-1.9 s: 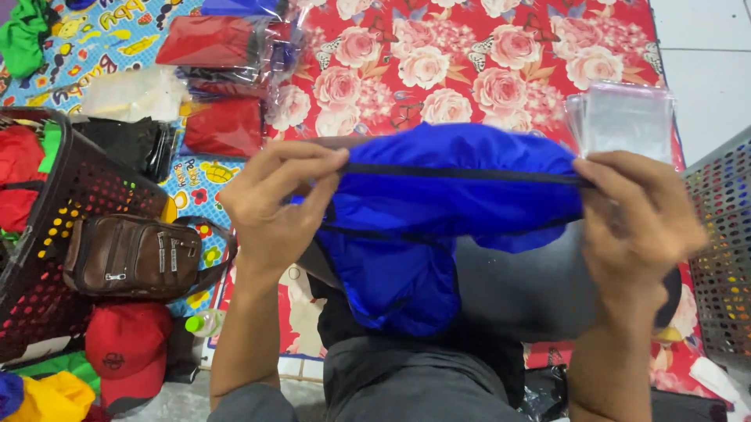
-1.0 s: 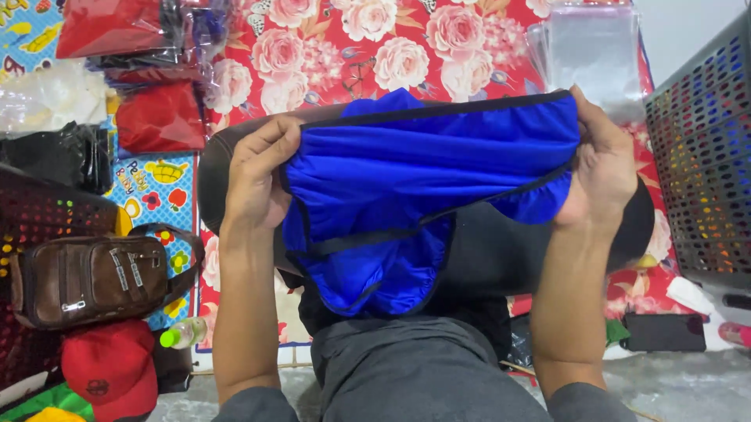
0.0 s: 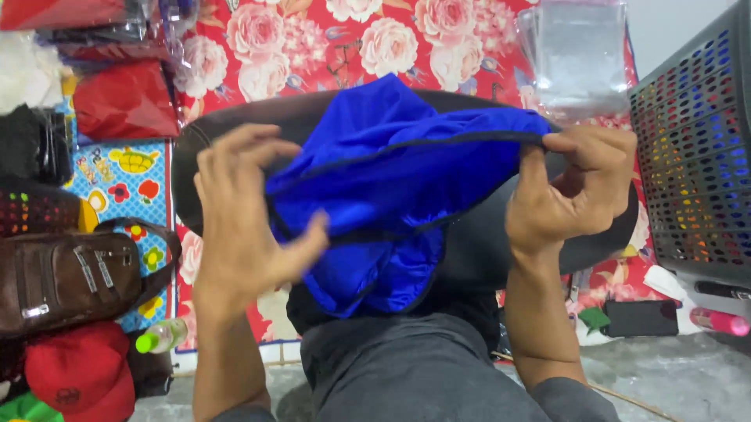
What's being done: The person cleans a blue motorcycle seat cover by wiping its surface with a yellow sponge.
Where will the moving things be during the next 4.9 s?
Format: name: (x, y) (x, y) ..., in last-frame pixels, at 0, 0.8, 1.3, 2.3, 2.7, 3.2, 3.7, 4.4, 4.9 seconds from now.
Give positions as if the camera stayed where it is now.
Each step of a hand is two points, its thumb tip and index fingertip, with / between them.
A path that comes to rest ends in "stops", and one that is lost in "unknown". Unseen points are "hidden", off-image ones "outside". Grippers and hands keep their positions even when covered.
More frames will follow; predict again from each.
blue seat cover with black trim: (387, 188) (441, 138) (434, 172) (428, 185) (454, 166) (460, 157) (438, 150) (427, 166) (437, 162)
left hand: (322, 219)/(292, 150) (268, 102)/(251, 108) (278, 179)/(282, 186) (286, 134)/(299, 137) (268, 146)/(273, 137) (414, 172)/(428, 160) (347, 124)/(355, 115) (374, 191)/(383, 178) (384, 148)/(381, 160)
right hand: (534, 121)/(551, 143) (617, 82)/(617, 111) (535, 179)/(524, 180) (523, 135)/(502, 134) (521, 163)/(522, 140) (476, 176)/(493, 189) (508, 200)/(513, 198) (523, 194)/(511, 163) (445, 199)/(442, 163)

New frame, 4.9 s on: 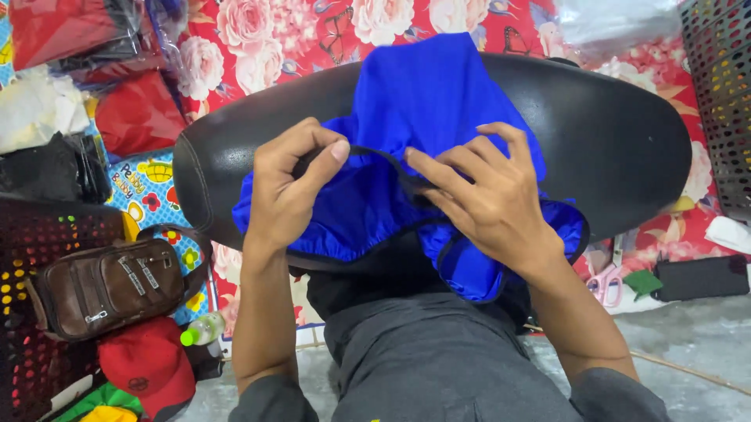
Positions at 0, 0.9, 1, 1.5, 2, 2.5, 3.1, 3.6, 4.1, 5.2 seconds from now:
blue seat cover with black trim: (405, 152) (400, 178) (400, 177) (405, 155) (392, 156) (396, 163) (394, 177) (413, 181) (381, 172) (422, 168)
left hand: (342, 149)/(343, 161) (358, 142)/(356, 155) (356, 143)/(355, 156) (315, 187)/(325, 182) (464, 218)/(436, 193) (317, 170)/(334, 183) (353, 202)/(358, 205) (335, 167)/(337, 187) (190, 156)/(197, 154) (406, 169)/(412, 150)
right hand: (425, 189)/(410, 152) (469, 120)/(455, 173) (472, 120)/(457, 179) (490, 192)/(477, 177) (520, 177)/(521, 199) (517, 180)/(508, 190) (515, 208)/(513, 216) (552, 145)/(549, 171) (663, 138)/(676, 121) (639, 89)/(678, 68)

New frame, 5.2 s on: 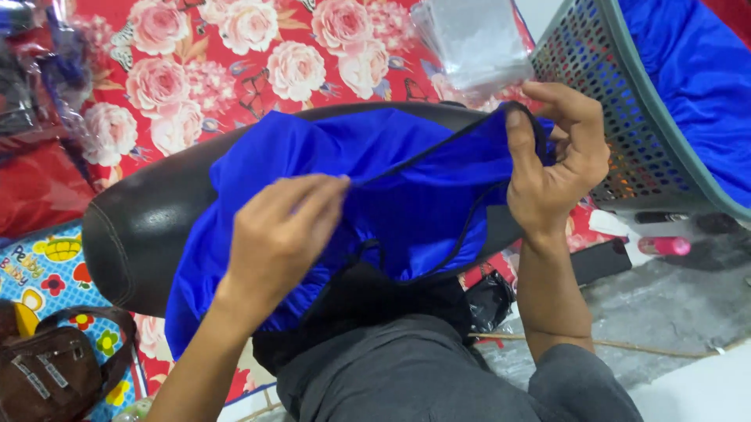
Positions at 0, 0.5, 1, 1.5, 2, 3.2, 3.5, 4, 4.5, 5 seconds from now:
blue seat cover with black trim: (352, 193) (341, 204) (329, 210) (341, 207) outside (308, 166) (341, 203) (352, 196) (335, 233) (357, 281)
left hand: (338, 197)/(340, 178) (290, 185)/(298, 195) (290, 201)/(294, 204) (189, 321)/(170, 267) outside (125, 350)/(119, 334) (115, 344)/(108, 327) (137, 332)/(136, 318) (85, 331)/(89, 316) (59, 305)/(68, 294)
right hand: (512, 108)/(534, 90) (493, 130)/(488, 128) (478, 144)/(467, 147) (563, 114)/(545, 85) unknown

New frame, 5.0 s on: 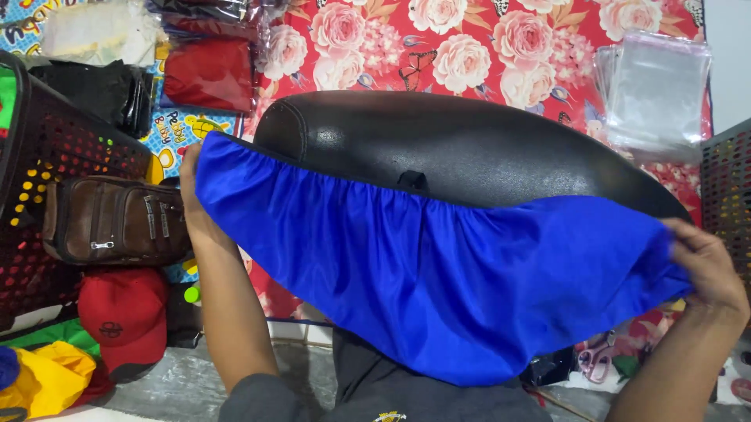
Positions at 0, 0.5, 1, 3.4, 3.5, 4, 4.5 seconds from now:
blue seat cover with black trim: (440, 275) (437, 282) (462, 238) (460, 172) stops
left hand: (214, 159)/(224, 154) (187, 203)/(198, 201) (241, 112)/(245, 111) (243, 194)/(255, 199) (236, 199)/(251, 210) (260, 199)/(269, 208) (241, 211)/(294, 197)
right hand: (670, 252)/(658, 227) (610, 275)/(601, 267) (562, 223)/(557, 217) unknown

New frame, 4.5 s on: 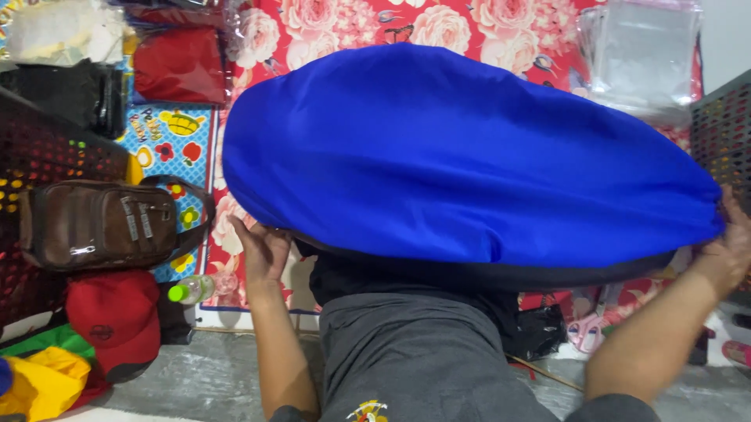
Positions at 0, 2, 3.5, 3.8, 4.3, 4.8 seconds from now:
blue seat cover with black trim: (452, 158) (367, 174) (466, 161) (564, 197) (600, 189) (573, 205)
left hand: (228, 223)/(281, 203) (404, 303)/(402, 273) (731, 236)/(693, 223) (721, 260)/(690, 247) outside/(721, 224) (708, 235)/(683, 208)
right hand: (731, 190)/(721, 190) (655, 234)/(662, 233) (706, 278)/(729, 273) (690, 277)/(712, 273) (652, 293)/(644, 275) (661, 280)/(663, 276)

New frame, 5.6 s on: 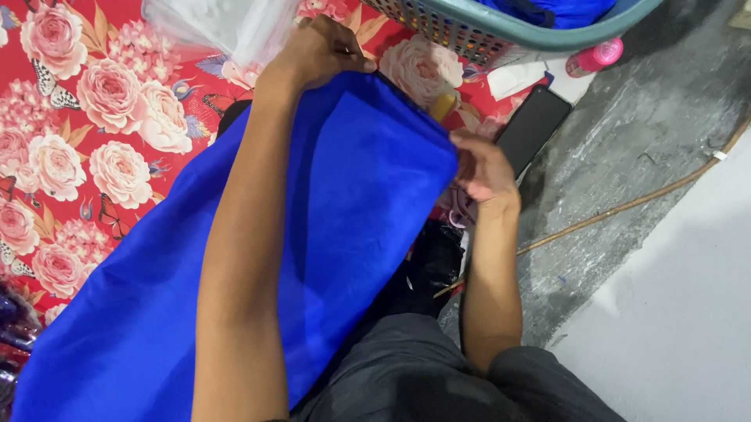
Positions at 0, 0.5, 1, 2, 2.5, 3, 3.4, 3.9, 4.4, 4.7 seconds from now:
blue seat cover with black trim: (282, 258) (281, 241) (268, 232) (279, 229) (279, 224) (281, 220) (274, 215) (278, 212) (268, 217) (267, 215)
left hand: (369, 67)/(358, 61) (352, 65)/(343, 60) (358, 58)/(345, 56) (437, 86)/(411, 67) (442, 60)/(436, 62) (404, 55)/(387, 46) (355, 42)/(346, 48) (363, 41)/(366, 39) (359, 45)/(352, 46) (359, 52)/(349, 57)
right hand: (456, 143)/(451, 140) (438, 131)/(438, 128) (438, 128)/(434, 119) (453, 113)/(450, 110) (464, 108)/(454, 100) (463, 122)/(458, 117) (456, 117)/(452, 117) (457, 116)/(448, 114) (435, 150)/(429, 144) (434, 140)/(428, 130)

